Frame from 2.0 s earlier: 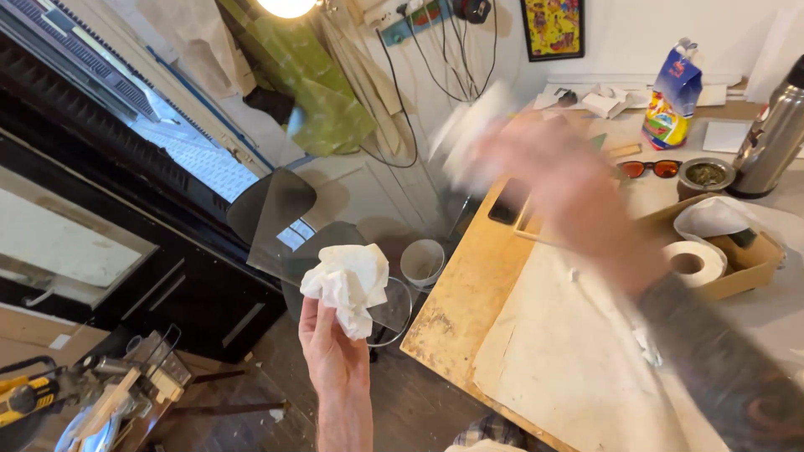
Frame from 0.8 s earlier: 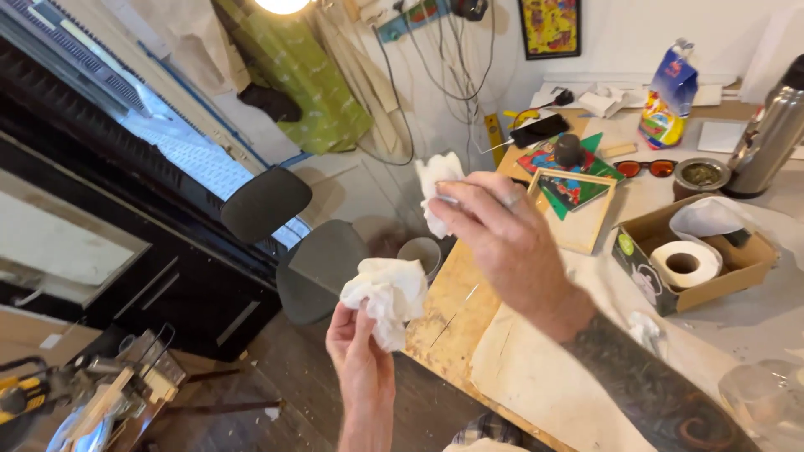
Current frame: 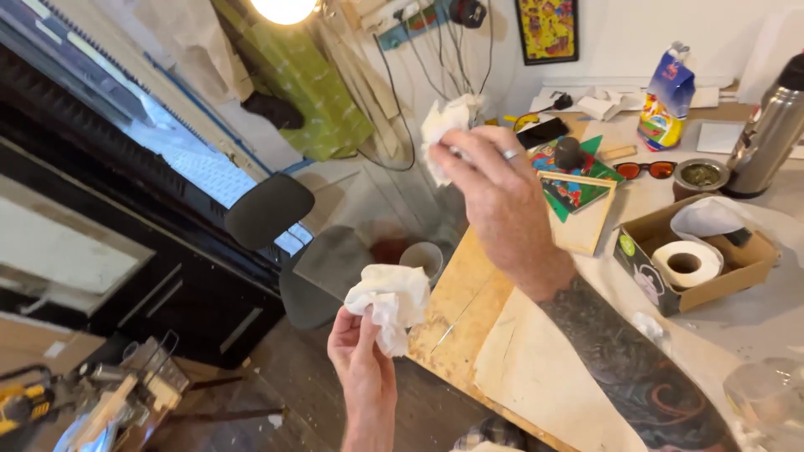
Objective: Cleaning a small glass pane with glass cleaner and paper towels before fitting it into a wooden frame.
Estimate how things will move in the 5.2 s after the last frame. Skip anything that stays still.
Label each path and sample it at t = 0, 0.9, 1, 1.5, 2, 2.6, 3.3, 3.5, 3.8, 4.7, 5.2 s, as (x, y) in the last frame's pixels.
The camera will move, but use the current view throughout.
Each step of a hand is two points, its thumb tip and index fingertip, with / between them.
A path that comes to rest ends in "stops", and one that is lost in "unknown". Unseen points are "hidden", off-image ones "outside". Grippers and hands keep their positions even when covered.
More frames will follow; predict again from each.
small clear glass pane: (402, 255) (399, 269) (412, 262) (427, 274) (431, 277) (450, 261) (443, 266) (442, 266) (431, 266) (416, 277) (403, 272)
crumpled white paper towel: (391, 303) (378, 324) (392, 315) (401, 328) (408, 329) (425, 305) (406, 321) (419, 307) (404, 306) (394, 321) (376, 330)
crumpled white paper towel: (448, 132) (588, 81) (497, 185) (682, 96) (768, 117) (455, 252) (381, 250) (417, 194) (514, 84) (531, 136) (433, 240)
left hand: (373, 310)/(374, 302) (361, 325)/(363, 306) (372, 320)/(376, 297) (383, 327)/(385, 308) (388, 328)/(391, 315) (412, 306)/(414, 302) (399, 313)/(399, 304) (398, 314)/(399, 309) (389, 315)/(389, 307) (378, 326)/(378, 313) (359, 336)/(358, 315)
right hand: (418, 212)/(402, 192) (588, 101)/(577, 77) (515, 207)/(513, 178) (639, 153)/(629, 114) (752, 173)/(754, 108) (465, 276)/(470, 260) (409, 282)/(388, 263) (436, 249)/(414, 230) (543, 140)/(527, 112) (561, 164)/(539, 159) (481, 271)/(467, 251)

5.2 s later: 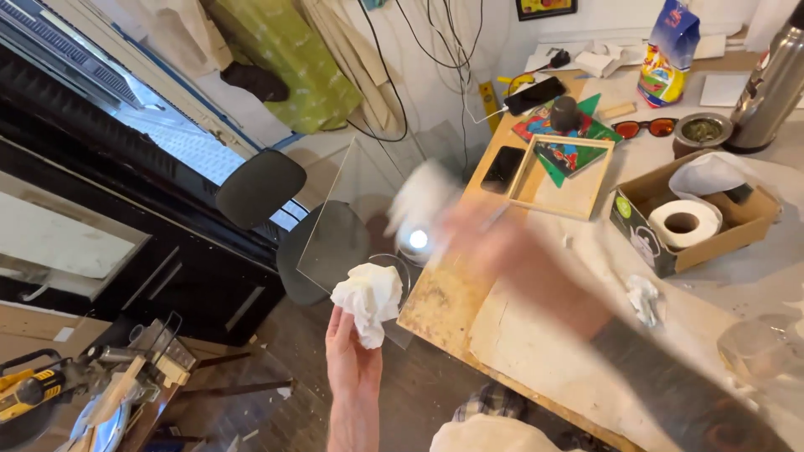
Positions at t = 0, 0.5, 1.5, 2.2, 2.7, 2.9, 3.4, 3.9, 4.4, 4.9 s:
small clear glass pane: (396, 239) (441, 239) (543, 343) (546, 333) (544, 327) (532, 290) (553, 307) (540, 312) (544, 315) (570, 305)
crumpled white paper towel: (369, 299) (401, 307) (489, 333) (498, 334) (496, 329) (488, 283) (519, 299) (504, 313) (502, 313) (532, 284)
crumpled white paper towel: (423, 203) (406, 243) (603, 336) (593, 351) (600, 385) (653, 388) (616, 327) (560, 286) (553, 279) (679, 379)
left hand: (353, 304)/(352, 284) (384, 302)/(386, 285) (488, 323)/(485, 321) (491, 327)/(487, 326) (491, 320)/(488, 317) (490, 291)/(488, 287) (511, 315)/(516, 319) (499, 329)/(500, 331) (499, 337)/(500, 337) (527, 301)/(531, 302)
right hand: (475, 234)/(459, 214) (439, 265)/(429, 243) (614, 354)/(602, 336) (589, 358)/(577, 348) (603, 390)/(590, 379) (647, 395)/(648, 378) (618, 342)/(607, 326) (563, 299)/(552, 291) (561, 297)/(550, 290) (689, 383)/(679, 366)

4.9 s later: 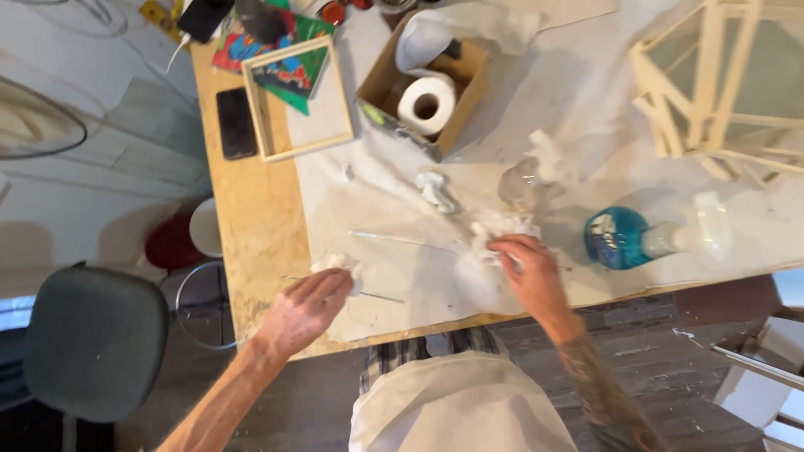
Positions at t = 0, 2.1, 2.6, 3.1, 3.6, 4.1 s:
small clear glass pane: (383, 264) outside outside (243, 434) (238, 382) (276, 311)
crumpled white paper towel: (337, 269) outside outside outside (203, 412) (264, 334)
crumpled white paper towel: (492, 251) (456, 202) stops
light wooden frame: (298, 99) (246, 198) (237, 273) (225, 366) (346, 262) (352, 256)
left hand: (343, 291)/(348, 287) outside outside outside (197, 409)/(186, 409) (261, 327)/(254, 325)
right hand: (500, 255)/(488, 247) (309, 203)/(301, 176) unknown

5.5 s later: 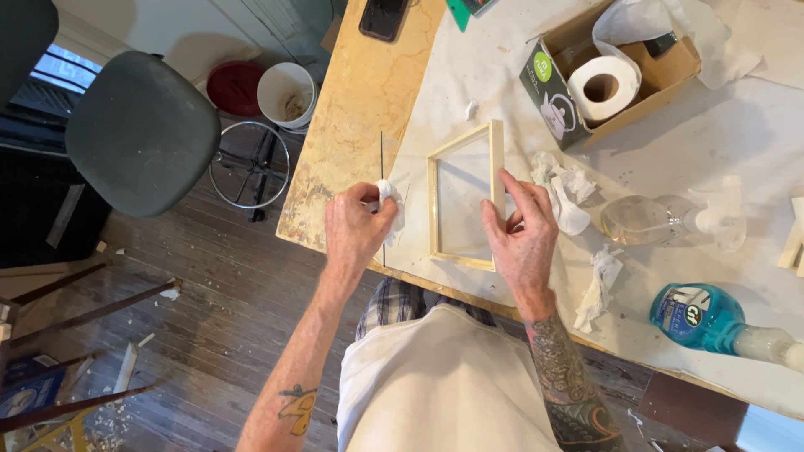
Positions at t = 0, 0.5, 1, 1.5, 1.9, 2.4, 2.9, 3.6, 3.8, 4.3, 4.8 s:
small clear glass pane: (382, 201) (396, 198) (401, 185) (395, 186) (403, 186) (441, 194) (473, 200) (491, 207) (480, 209) (660, 173) outside
crumpled white paper towel: (388, 208) (399, 201) (404, 196) (398, 195) (405, 193) (442, 197) (351, 243) (416, 257) (393, 254) (452, 193) outside
light wooden frame: (466, 196) (467, 198) (469, 196) (469, 195) (468, 195) (463, 193) (474, 200) (491, 207) (480, 209) (660, 173) outside
left hand: (392, 204)/(386, 198) (403, 204)/(396, 196) (403, 201)/(399, 197) (398, 200)/(395, 198) (406, 198)/(402, 194) (448, 202)/(435, 197) (337, 242)/(333, 220) (434, 226)/(428, 212) (415, 217)/(416, 208) (507, 152)/(523, 130) outside
right hand: (490, 203)/(505, 174) (490, 205)/(506, 177) (497, 207)/(515, 179) (494, 206)/(511, 178) (495, 208)/(513, 179) (483, 201)/(500, 174) (506, 217)/(523, 186) (551, 231)/(560, 206) (545, 237)/(554, 213) (779, 262)/outside outside

